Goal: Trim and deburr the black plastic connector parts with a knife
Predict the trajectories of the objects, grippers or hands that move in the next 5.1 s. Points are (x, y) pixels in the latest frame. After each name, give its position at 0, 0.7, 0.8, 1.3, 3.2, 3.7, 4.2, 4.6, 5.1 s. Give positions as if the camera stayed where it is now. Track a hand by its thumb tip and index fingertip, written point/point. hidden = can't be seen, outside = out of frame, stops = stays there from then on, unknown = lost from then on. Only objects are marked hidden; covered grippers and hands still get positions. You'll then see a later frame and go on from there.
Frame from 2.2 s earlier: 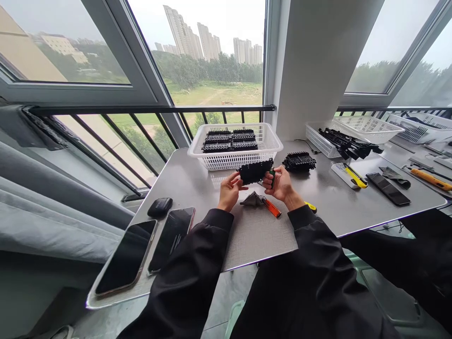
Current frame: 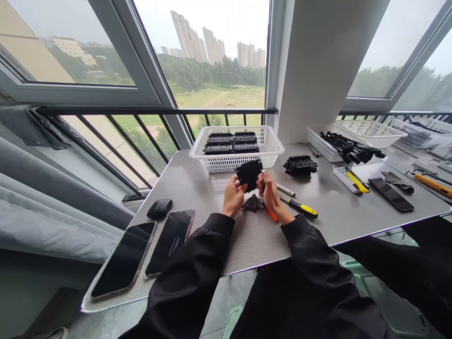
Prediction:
black plastic connector part: (249, 174) (259, 176) (258, 176) (259, 176) (252, 173) (264, 178) stops
green utility knife: (263, 185) (262, 190) (263, 189) (262, 189) hidden (257, 193) (259, 192) (265, 189) (256, 196)

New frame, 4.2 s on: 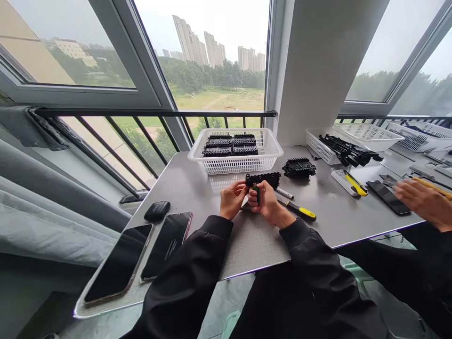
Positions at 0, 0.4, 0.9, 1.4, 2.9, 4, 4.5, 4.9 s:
black plastic connector part: (263, 181) (259, 181) (263, 181) (259, 181) (256, 180) (250, 180) stops
green utility knife: (258, 195) (264, 191) (254, 199) (261, 195) (268, 190) (270, 181) (271, 180) (266, 187)
right hand: (256, 184)/(257, 193) (264, 181)/(264, 189) (253, 188)/(254, 196) (259, 185)/(261, 191) (268, 181)/(268, 187) (258, 183)/(267, 184) (262, 181)/(268, 183) unknown

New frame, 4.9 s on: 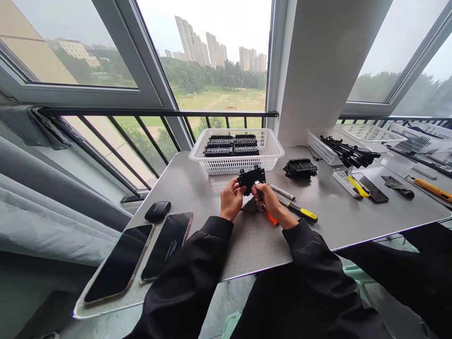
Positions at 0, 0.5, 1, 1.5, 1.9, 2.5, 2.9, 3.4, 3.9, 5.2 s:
black plastic connector part: (251, 179) (258, 180) (258, 181) (248, 178) (245, 176) (253, 177) (252, 176) (255, 177) (258, 175) (271, 182)
green utility knife: (268, 188) (261, 196) (265, 193) (267, 191) (267, 192) (279, 180) (279, 179) (279, 177) (294, 184) (268, 202)
left hand: (247, 188)/(245, 183) (248, 191)/(249, 185) (248, 191)/(249, 185) (243, 186)/(241, 182) (242, 183)/(231, 176) (233, 178)/(240, 178) (249, 188)/(244, 179) (251, 189)/(246, 179) (255, 189)/(249, 181) (264, 197)/(258, 190)

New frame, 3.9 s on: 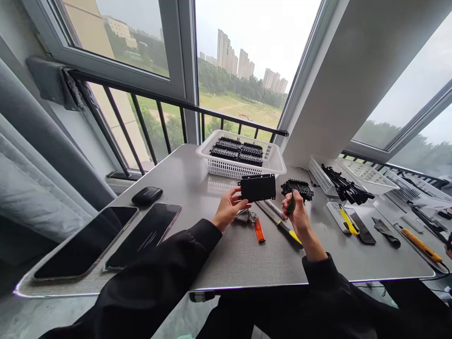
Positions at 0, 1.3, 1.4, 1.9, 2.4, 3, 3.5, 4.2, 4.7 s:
black plastic connector part: (258, 187) (270, 197) (270, 198) (272, 201) (268, 196) (265, 195) (262, 190) (263, 196) (263, 199)
green utility knife: (291, 205) (263, 216) (263, 216) (263, 216) (271, 215) (276, 213) (292, 203) (287, 206) (285, 205)
left hand: (252, 200)/(247, 190) (259, 211)/(254, 201) (259, 210)/(255, 202) (258, 211)/(255, 204) (257, 207)/(253, 199) (255, 204)/(251, 197) (254, 201)/(249, 194) (256, 204)/(252, 198) (252, 200)/(252, 199)
right hand: (295, 189)/(289, 201) (263, 207)/(264, 224) (262, 208)/(263, 223) (263, 209)/(264, 221) (273, 203)/(270, 219) (277, 206)/(277, 215) (279, 200)/(282, 205) (273, 202)/(274, 204) (272, 202)/(274, 208)

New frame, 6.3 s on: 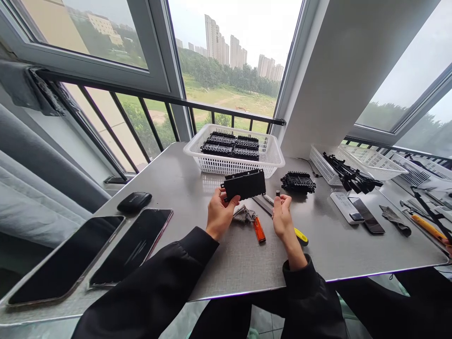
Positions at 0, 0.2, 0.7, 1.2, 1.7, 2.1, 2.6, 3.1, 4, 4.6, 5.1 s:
black plastic connector part: (244, 185) (242, 184) (246, 186) (259, 204) (254, 197) (248, 193) (245, 191) (250, 203) stops
green utility knife: (278, 196) (267, 207) (261, 216) (266, 228) stops
flat file with yellow and black handle: (286, 225) (286, 225) (286, 225) (286, 225) (286, 225) (281, 222) (299, 193) (263, 215) (272, 206) (271, 208) (276, 207)
left hand: (242, 196)/(232, 192) (238, 195)/(230, 191) (242, 197)/(233, 194) (245, 208)/(243, 212) (247, 200)/(239, 189) (241, 198)/(232, 188) (239, 196)/(226, 186) (246, 201)/(238, 191) stops
right hand: (274, 199)/(273, 199) (264, 207)/(265, 207) (263, 206)/(263, 211) (279, 199)/(280, 208) (275, 208)/(273, 210) (282, 226)/(280, 220) (305, 203)/(298, 206) (264, 207)/(274, 217) (274, 203)/(282, 214) (274, 204)/(282, 216) (282, 203)/(289, 215)

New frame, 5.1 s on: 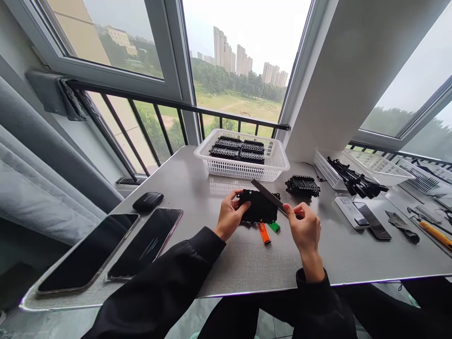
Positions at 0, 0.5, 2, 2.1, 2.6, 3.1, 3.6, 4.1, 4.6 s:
black plastic connector part: (258, 206) (258, 207) (259, 208) (259, 207) (258, 207) (265, 214) (259, 214) (258, 199) (258, 215)
flat file with yellow and black handle: (283, 207) (295, 206) (283, 208) (294, 207) (294, 207) (292, 200) (289, 209) stops
left hand: (254, 202)/(246, 194) (254, 202)/(246, 195) (255, 203)/(248, 195) (255, 202)/(247, 195) (254, 202)/(246, 195) (260, 208)/(254, 199) (259, 203)/(251, 201) (249, 195)/(245, 194) (261, 207)/(257, 201)
right hand: (287, 204)/(294, 217) (295, 203)/(302, 216) (285, 205)/(292, 219) (291, 205)/(298, 218) (294, 203)/(300, 217) (273, 206)/(287, 202) (274, 208)/(277, 214) (275, 208)/(276, 209) (281, 206)/(276, 212)

